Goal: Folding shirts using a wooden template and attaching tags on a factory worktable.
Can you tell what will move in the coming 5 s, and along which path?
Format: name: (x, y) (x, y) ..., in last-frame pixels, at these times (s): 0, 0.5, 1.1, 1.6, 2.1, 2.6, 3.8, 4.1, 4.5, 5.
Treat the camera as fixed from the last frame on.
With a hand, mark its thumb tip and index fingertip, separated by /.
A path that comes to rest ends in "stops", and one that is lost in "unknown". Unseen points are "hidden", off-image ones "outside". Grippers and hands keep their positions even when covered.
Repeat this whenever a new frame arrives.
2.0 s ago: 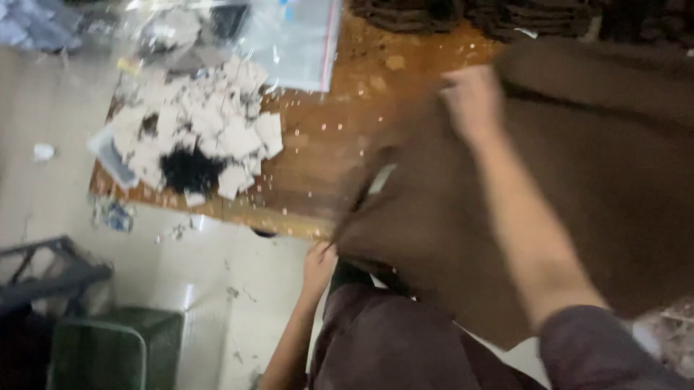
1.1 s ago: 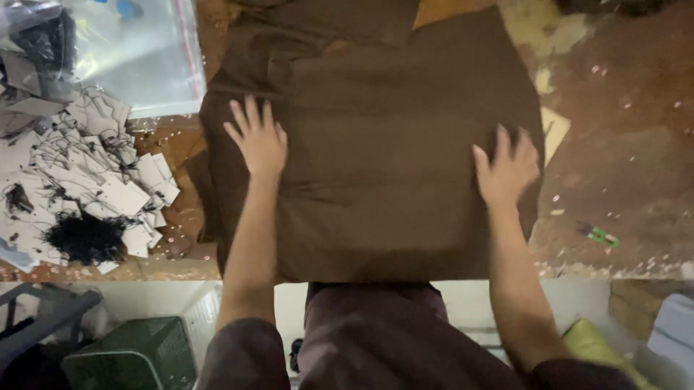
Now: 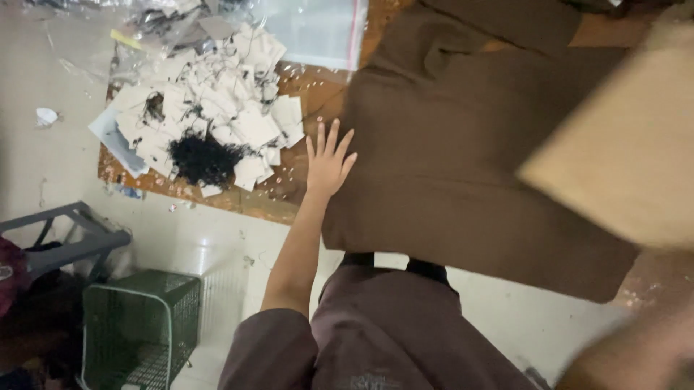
brown long-sleeved shirt: (483, 157) (483, 157) (495, 188) (516, 214) (506, 163) (510, 153) (508, 138) (497, 181) (478, 189) (494, 184)
wooden folding board: (634, 146) (362, 167) (344, 156) stops
left hand: (353, 153)/(349, 129) (306, 187)/(296, 170) (359, 255)/(354, 244) (351, 230)/(347, 212) (325, 238)/(303, 226) (368, 188)/(370, 186) (406, 57)/(394, 58) (374, 177)/(372, 163) (374, 179)/(371, 177) (358, 164)/(371, 167)
right hand: (642, 234)/(646, 238) (406, 194)/(423, 181) (505, 278)/(485, 260) (609, 307)/(604, 290) (580, 262)/(601, 269) (429, 192)/(429, 172) (627, 90)/(630, 81) (583, 228)/(590, 218) (487, 63)/(481, 36) (514, 291)/(504, 291)

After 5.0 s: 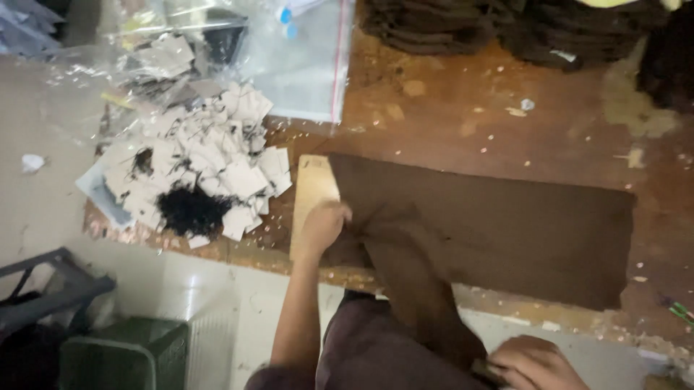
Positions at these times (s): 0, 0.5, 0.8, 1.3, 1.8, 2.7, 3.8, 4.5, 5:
brown long-sleeved shirt: (472, 233) (459, 224) (467, 224) (447, 211) (453, 219) (409, 224) (394, 214) (400, 179) (408, 190)
wooden folding board: (314, 197) (314, 197) (314, 197) (314, 197) (314, 197) (314, 197) (450, 271) (464, 213) (561, 204)
left hand: (341, 217)/(353, 218) (363, 233)/(358, 216) (368, 242)/(361, 218) (517, 248)/(517, 227) (605, 305)/(608, 281) (509, 298)/(471, 287) (375, 298)/(373, 292) (398, 260)/(389, 254) (404, 258)/(399, 264)
right hand: (500, 347)/(491, 346) (397, 170)/(407, 151) (389, 188)/(393, 166) (617, 228)/(625, 209) (596, 221)/(598, 209) (459, 226)/(444, 218) (447, 182)/(440, 183) (469, 241)/(471, 247) (596, 231)/(604, 213)

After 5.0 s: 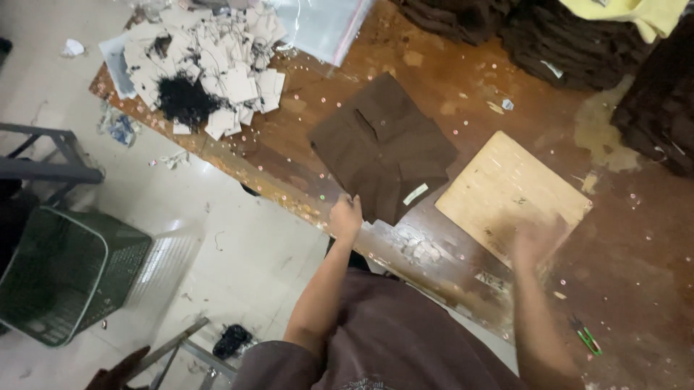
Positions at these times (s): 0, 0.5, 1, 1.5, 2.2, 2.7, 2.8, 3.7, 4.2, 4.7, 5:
brown long-sleeved shirt: (383, 146) (362, 111) (364, 119) (364, 119) (364, 119) (364, 119) (364, 119) (350, 95) stops
white hang tag with string: hidden hidden hidden hidden hidden hidden hidden (219, 79) (199, 87) (238, 95) (225, 94)
left hand: (354, 196)/(349, 202) (320, 136)/(321, 114) (413, 132)/(411, 102) (592, 259)/(609, 230) (528, 242)/(528, 213) (341, 149)/(338, 124) (332, 146)/(332, 120) (226, 86)/(223, 74) (205, 96)/(202, 102) (235, 99)/(236, 109) (230, 96)/(231, 106)
right hand: (529, 223)/(541, 209) (354, 134)/(379, 120) (420, 139)/(460, 121) (600, 261)/(645, 248) (531, 244)/(559, 224) (356, 145)/(372, 127) (347, 142)/(363, 124) (337, 107)/(351, 98) (283, 70)/(288, 74) (287, 87)/(292, 90) (288, 64)/(286, 66)

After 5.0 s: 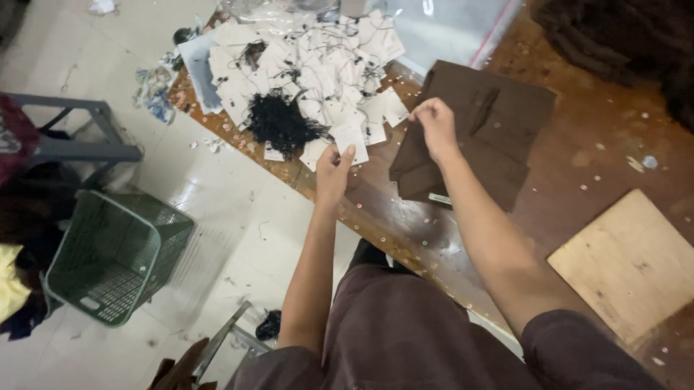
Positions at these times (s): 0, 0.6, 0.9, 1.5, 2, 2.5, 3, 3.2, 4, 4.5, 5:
brown long-sleeved shirt: (477, 132) (477, 132) (477, 132) (477, 132) (477, 132) (477, 132) (477, 132) (470, 146) (484, 168) (484, 171) (491, 172)
white hang tag with string: (349, 143) (489, 216) (502, 177) (529, 214) (533, 230) (506, 254) (509, 258) hidden hidden hidden (485, 263)
left hand: (356, 147)/(353, 155) (490, 227)/(482, 222) (510, 188)/(500, 175) (541, 222)/(529, 202) (531, 237)/(538, 238) (500, 264)/(507, 265) (444, 221)/(448, 215) (439, 209)/(445, 194) (470, 230)/(468, 233) (458, 198)/(461, 195) (488, 237)/(502, 224)
right hand: (421, 110)/(419, 113) (513, 222)/(508, 221) (600, 221)/(602, 234) (574, 224)/(566, 223) (559, 219)/(547, 216) (520, 227)/(515, 233) (522, 229)/(523, 229) (481, 234)/(485, 227) (468, 236)/(466, 231) (469, 259)/(466, 249) (489, 249)/(489, 246)

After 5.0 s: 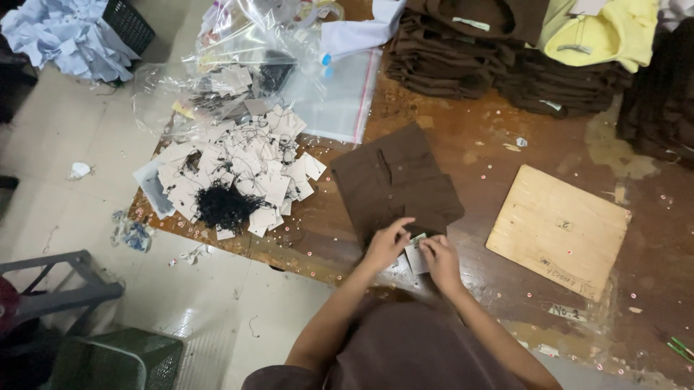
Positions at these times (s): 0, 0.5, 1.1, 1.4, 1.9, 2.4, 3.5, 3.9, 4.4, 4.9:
brown long-sleeved shirt: (396, 184) (399, 188) (401, 186) (404, 186) (491, 175) (507, 204) outside outside outside hidden
white hang tag with string: (418, 258) (416, 261) (413, 256) (406, 258) (468, 194) (467, 221) outside outside outside hidden
left hand: (407, 233)/(413, 218) (411, 238)/(416, 217) (415, 236)/(415, 220) (397, 234)/(389, 213) (452, 217)/(459, 195) (457, 222)/(454, 208) outside outside (525, 294)/(515, 274) outside
right hand: (421, 246)/(420, 244) (415, 238)/(415, 234) (418, 237)/(416, 234) (410, 272)/(420, 260) (484, 224)/(499, 209) (491, 239)/(505, 242) outside outside (556, 287)/(550, 263) outside

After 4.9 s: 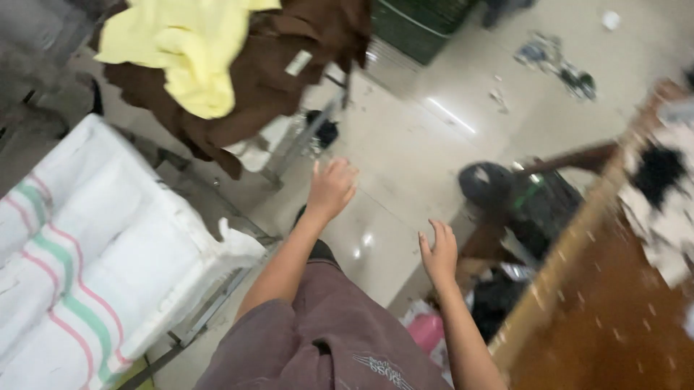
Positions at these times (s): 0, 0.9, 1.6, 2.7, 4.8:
yellow long-sleeved shirt: (186, 38) outside (562, 246) outside outside
left hand: (353, 183)/(355, 169) outside (565, 161)/(552, 161) (580, 308)/(570, 310) (603, 299)/(611, 300)
right hand: (422, 231)/(431, 216) outside outside outside outside

